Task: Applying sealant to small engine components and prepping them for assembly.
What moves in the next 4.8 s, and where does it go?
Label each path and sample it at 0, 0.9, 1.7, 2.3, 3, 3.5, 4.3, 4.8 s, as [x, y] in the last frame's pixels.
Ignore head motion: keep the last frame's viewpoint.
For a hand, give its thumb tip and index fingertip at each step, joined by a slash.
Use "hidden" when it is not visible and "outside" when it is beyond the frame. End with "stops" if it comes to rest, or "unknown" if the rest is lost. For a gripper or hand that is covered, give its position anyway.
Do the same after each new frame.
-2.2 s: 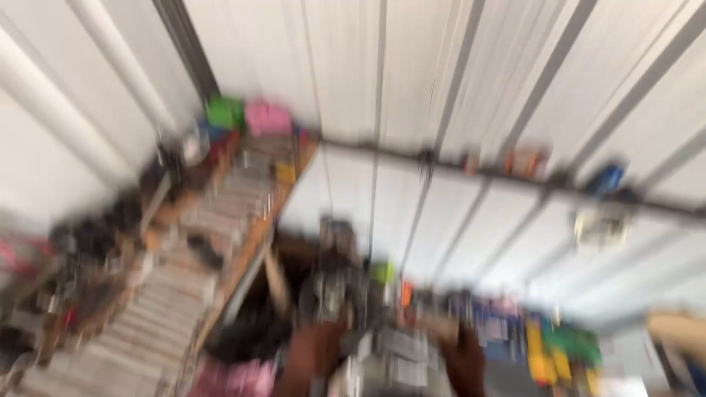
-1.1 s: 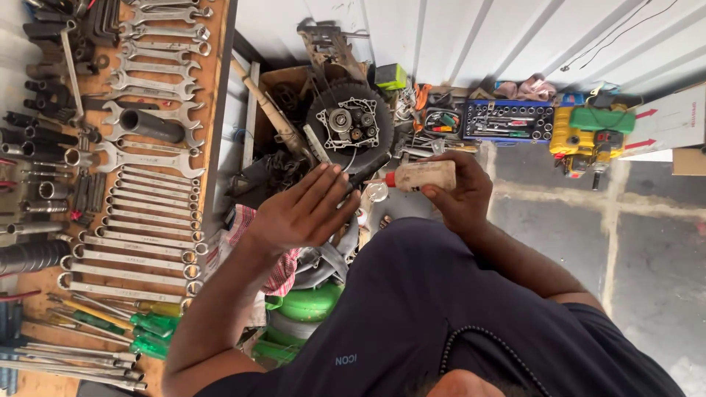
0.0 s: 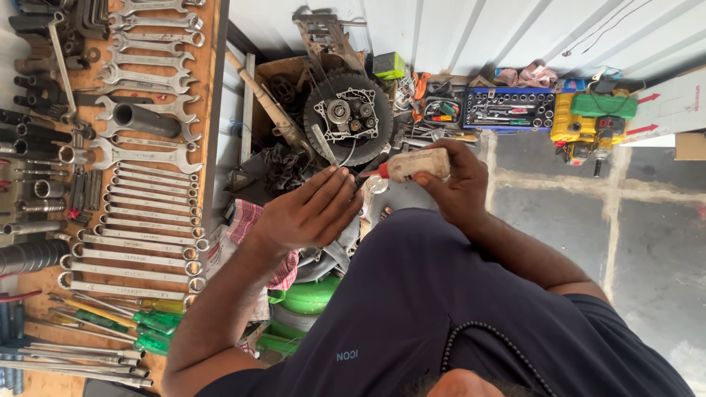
left hand: [352, 202]/[357, 187] [344, 204]/[355, 189] [343, 202]/[356, 185] [344, 193]/[347, 177] [341, 189]/[338, 175] [338, 185]/[332, 172] stops

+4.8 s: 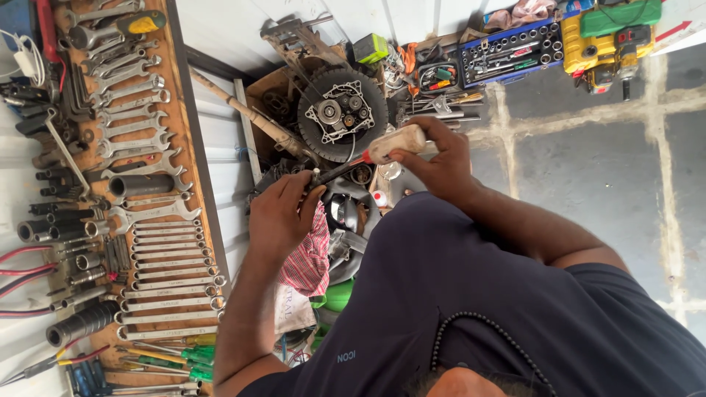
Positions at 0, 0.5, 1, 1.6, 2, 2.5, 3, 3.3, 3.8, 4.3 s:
white squeeze bottle with red nozzle: [395, 144] [402, 145] [385, 156] [389, 153] [385, 160] [391, 158] [414, 137] [413, 137] [410, 136] [419, 132]
black and silver rod-shaped engine parts: [321, 179] [328, 177] [323, 180] [330, 186] [328, 189] [326, 194] [322, 191] [323, 189] [322, 189] [319, 184]
left hand: [322, 188]/[311, 174] [324, 191]/[325, 181] [319, 197]/[330, 183] [333, 213]/[341, 196] [336, 212]/[342, 199] [328, 206]/[336, 195] [322, 206]/[328, 194] [319, 203]/[326, 192] [318, 200]/[324, 192] [321, 192]/[310, 182]
right hand: [396, 153]/[409, 125] [401, 152]/[413, 126] [385, 169]/[393, 137] [388, 167]/[396, 135] [387, 170]/[391, 138] [392, 168]/[397, 138] [412, 144]/[422, 121] [412, 143]/[422, 119] [411, 142]/[421, 117] [420, 139]/[429, 116]

